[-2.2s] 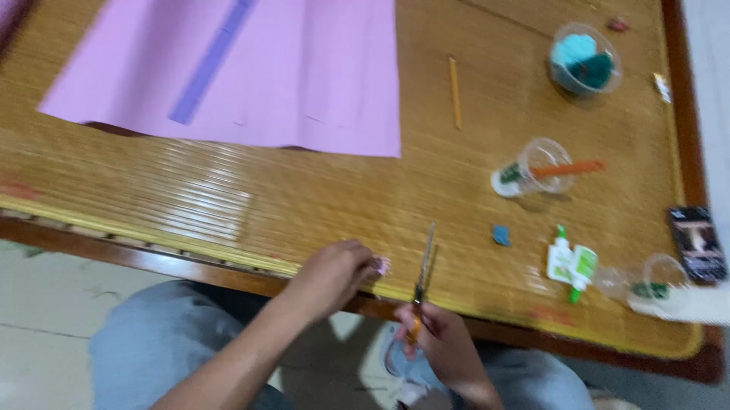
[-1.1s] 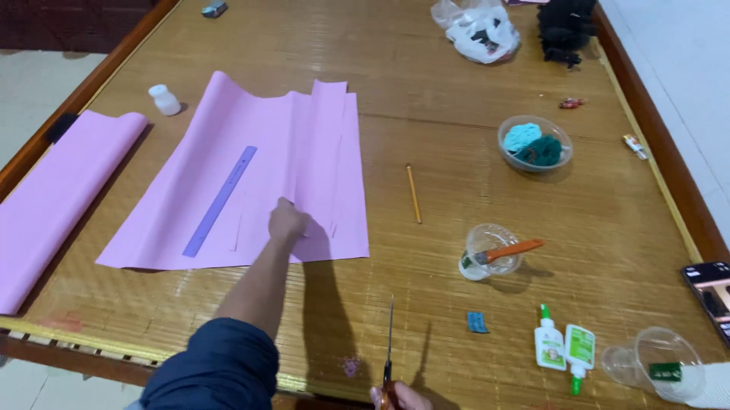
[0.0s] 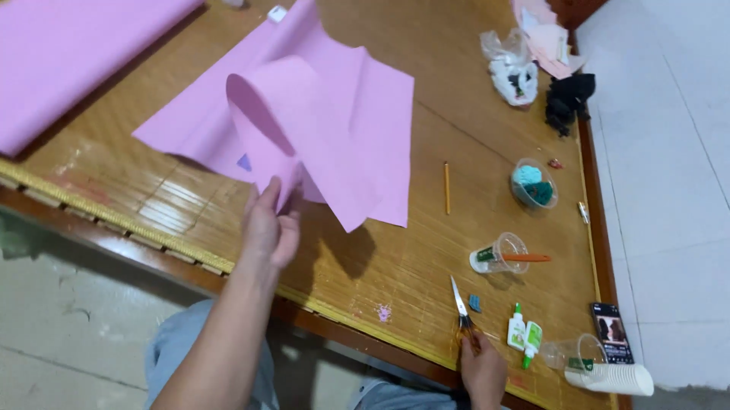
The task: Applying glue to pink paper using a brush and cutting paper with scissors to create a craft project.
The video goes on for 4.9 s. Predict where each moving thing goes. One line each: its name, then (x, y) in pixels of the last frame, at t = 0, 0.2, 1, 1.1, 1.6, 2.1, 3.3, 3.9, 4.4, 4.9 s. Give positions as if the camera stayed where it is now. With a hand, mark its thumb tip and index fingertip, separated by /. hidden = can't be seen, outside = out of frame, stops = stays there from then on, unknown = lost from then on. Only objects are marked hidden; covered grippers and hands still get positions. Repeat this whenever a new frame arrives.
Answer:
wide pink paper strip: (291, 108) (297, 100) (331, 106) (337, 110) (348, 118) (360, 128) (377, 141) (376, 139) stops
very thin pink paper sliver: hidden hidden (393, 185) (393, 185) (392, 177) hidden (458, 228) (464, 234) stops
narrow pink paper sliver: hidden hidden hidden hidden hidden hidden hidden (411, 207) (437, 224) (461, 241)
left hand: (279, 180)/(277, 168) (292, 175)/(291, 162) (314, 161)/(320, 144) (318, 162)/(323, 146) (326, 163)/(329, 148) (332, 167)/(338, 157) (343, 174)/(346, 160) (344, 175)/(345, 160) (345, 173)/(344, 151) (347, 175)/(347, 151)
right hand: (466, 339)/(475, 335) (474, 342)/(482, 340) (392, 182)/(401, 193) (391, 182)/(399, 188) (402, 185)/(400, 195) (461, 241)/(463, 246) (454, 250)/(454, 253) (405, 212)/(410, 211) (412, 219)/(405, 227) (466, 260)/(459, 264)

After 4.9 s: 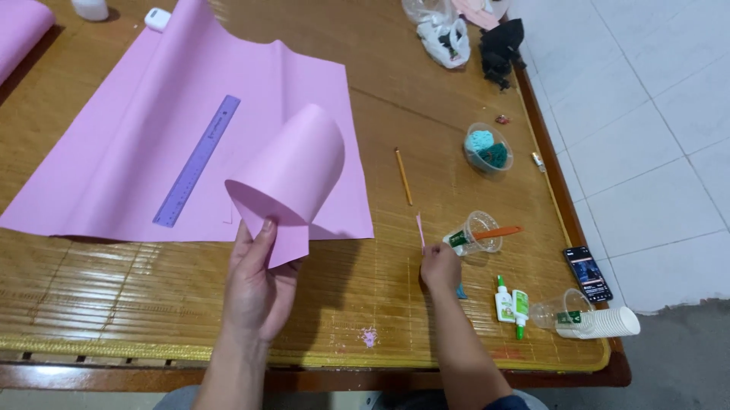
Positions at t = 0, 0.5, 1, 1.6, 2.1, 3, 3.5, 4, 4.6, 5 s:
wide pink paper strip: (291, 165) (395, 227) outside (340, 213) (332, 205) (331, 196) (325, 191) (353, 187) (361, 197) (371, 196)
clear plastic glue cup: (473, 235) (473, 235) (473, 235) (473, 235) (473, 235) (473, 235) (473, 235) (473, 235) (446, 280) (428, 283)
orange-handled brush: (492, 233) (492, 233) (492, 233) (492, 233) (492, 233) (492, 233) (492, 233) (489, 234) (464, 272) (445, 272)
left hand: (271, 224)/(265, 190) (320, 228)/(343, 203) outside (270, 250)/(277, 245) (301, 279)/(303, 266) (333, 275)/(328, 254) (317, 272)/(305, 247) (319, 285)/(320, 248) (325, 284)/(319, 250) (373, 324)/(372, 263)
right hand: (430, 249)/(425, 254) (460, 315)/(455, 311) (480, 317)/(466, 314) (464, 312)/(451, 307) (342, 226)/(337, 221) (415, 252)/(412, 245) (476, 267)/(501, 257) (457, 248)/(475, 233) (431, 305)/(444, 275) (410, 312)/(420, 279)

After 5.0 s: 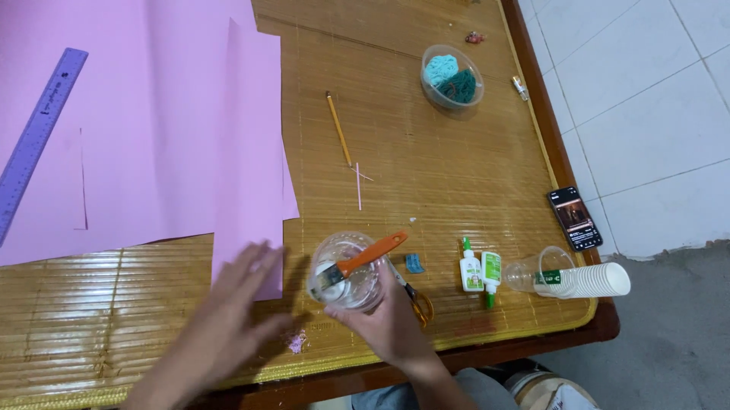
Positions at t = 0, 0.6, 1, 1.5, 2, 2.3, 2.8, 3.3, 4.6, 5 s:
clear plastic glue cup: (346, 271) (322, 288) (313, 286) (303, 286) (309, 289) (302, 281) (289, 269) (279, 263) (286, 271) (286, 269)
orange-handled brush: (363, 257) (339, 269) (342, 296) (330, 301) (320, 302) (310, 304) (317, 293) (305, 301) (320, 283) (316, 276)
left hand: (292, 323)/(285, 247) (317, 328)/(306, 257) (308, 312)/(298, 250) (296, 298)/(285, 248) (299, 299)/(296, 252) (294, 294)/(283, 245) (284, 292)/(271, 238) (261, 279)/(260, 238) (268, 292)/(272, 241) (269, 299)/(271, 238)
right hand: (325, 311)/(345, 262) (334, 350)/(339, 253) (350, 317)/(345, 287) (337, 326)/(332, 308) (321, 330)/(316, 308) (324, 336)/(319, 315) (327, 326)/(318, 303) (310, 337)/(302, 314) (337, 298)/(327, 273) (328, 303)/(326, 279)

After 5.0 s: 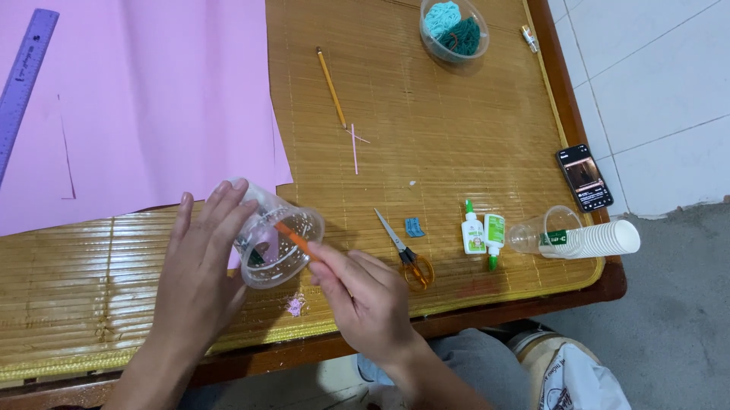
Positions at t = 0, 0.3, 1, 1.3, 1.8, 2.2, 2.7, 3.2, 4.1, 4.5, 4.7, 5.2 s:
clear plastic glue cup: (274, 236) (273, 234) (270, 235) (272, 236) (282, 243) (283, 240) (276, 232) (267, 229) (270, 233) (279, 237) (280, 234) (289, 242)
orange-handled brush: (299, 240) (294, 237) (284, 251) (297, 246) (314, 247) (305, 236) (295, 248) (304, 254) (303, 270) (324, 244) (321, 243) (329, 237)
left hand: (260, 268)/(253, 203) (260, 266)/(250, 199) (259, 260)/(245, 200) (259, 262)/(246, 200) (264, 267)/(266, 207) (268, 271)/(263, 204) (260, 262)/(251, 198) (248, 254)/(244, 190) (243, 253)/(249, 195) (264, 264)/(255, 203) (272, 266)/(257, 201) (278, 282)/(273, 213)
right hand: (315, 268)/(311, 244) (301, 274)/(299, 250) (303, 283)/(294, 254) (330, 263)/(313, 241) (326, 258)/(320, 237) (316, 262)/(311, 237) (314, 277)/(308, 255) (321, 273)/(316, 265) (319, 289)/(317, 279) (357, 244)/(344, 237) (348, 245)/(340, 240) (342, 245)/(343, 236)

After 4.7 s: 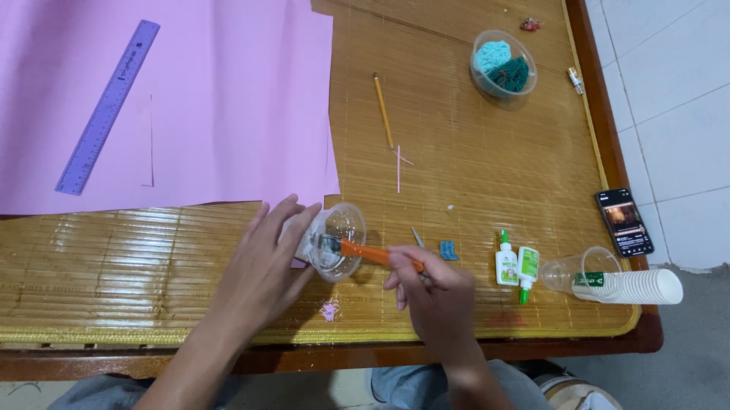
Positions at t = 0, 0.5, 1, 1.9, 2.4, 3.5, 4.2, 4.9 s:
clear plastic glue cup: (331, 240) (337, 248) (342, 249) (331, 244) (333, 247) (330, 243) (360, 276) (360, 263)
orange-handled brush: (371, 253) (379, 248) (377, 245) (376, 250) (371, 249) (371, 243) (382, 263) (381, 260)
left hand: (318, 269)/(317, 207) (321, 285)/(328, 220) (330, 290)/(331, 227) (324, 283)/(319, 217) (318, 280)/(325, 220) (318, 283)/(322, 221) (355, 310)/(358, 239) (357, 301)/(357, 234)
right hand: (397, 258)/(388, 252) (390, 257)/(391, 249) (384, 260)/(389, 248) (390, 267)/(390, 257) (385, 270)/(383, 257) (381, 263)/(384, 249) (396, 261)/(394, 260) (395, 269)/(400, 261)

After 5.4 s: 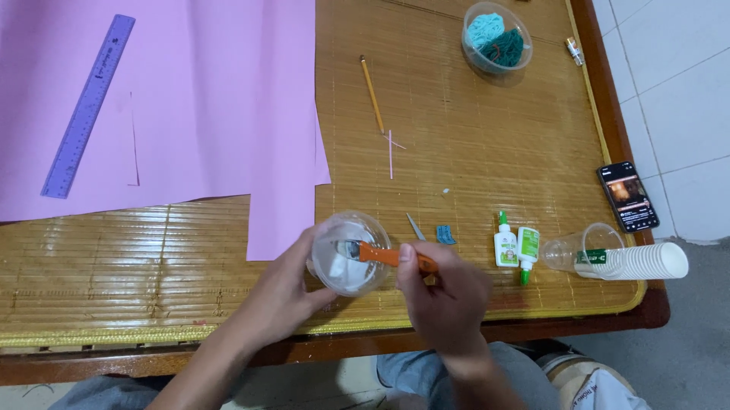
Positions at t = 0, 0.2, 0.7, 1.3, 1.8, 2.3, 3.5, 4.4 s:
clear plastic glue cup: (348, 253) (345, 250) (355, 258) (352, 252) (348, 250) (344, 245) (337, 253) (336, 263)
orange-handled brush: (382, 255) (388, 259) (375, 256) (363, 253) (365, 256) (373, 251) (350, 277) (352, 286)
left hand: (346, 295)/(339, 220) (348, 285)/(338, 215) (354, 291)/(345, 221) (351, 286)/(343, 218) (348, 284)/(339, 217) (344, 284)/(335, 221) (341, 273)/(322, 215) (342, 282)/(327, 222)
right hand: (408, 252)/(410, 249) (418, 245)/(408, 260) (396, 250)/(390, 256) (376, 260)/(379, 252) (383, 265)/(380, 254) (396, 260)/(389, 255) (372, 311)/(363, 301) (384, 305)/(365, 294)

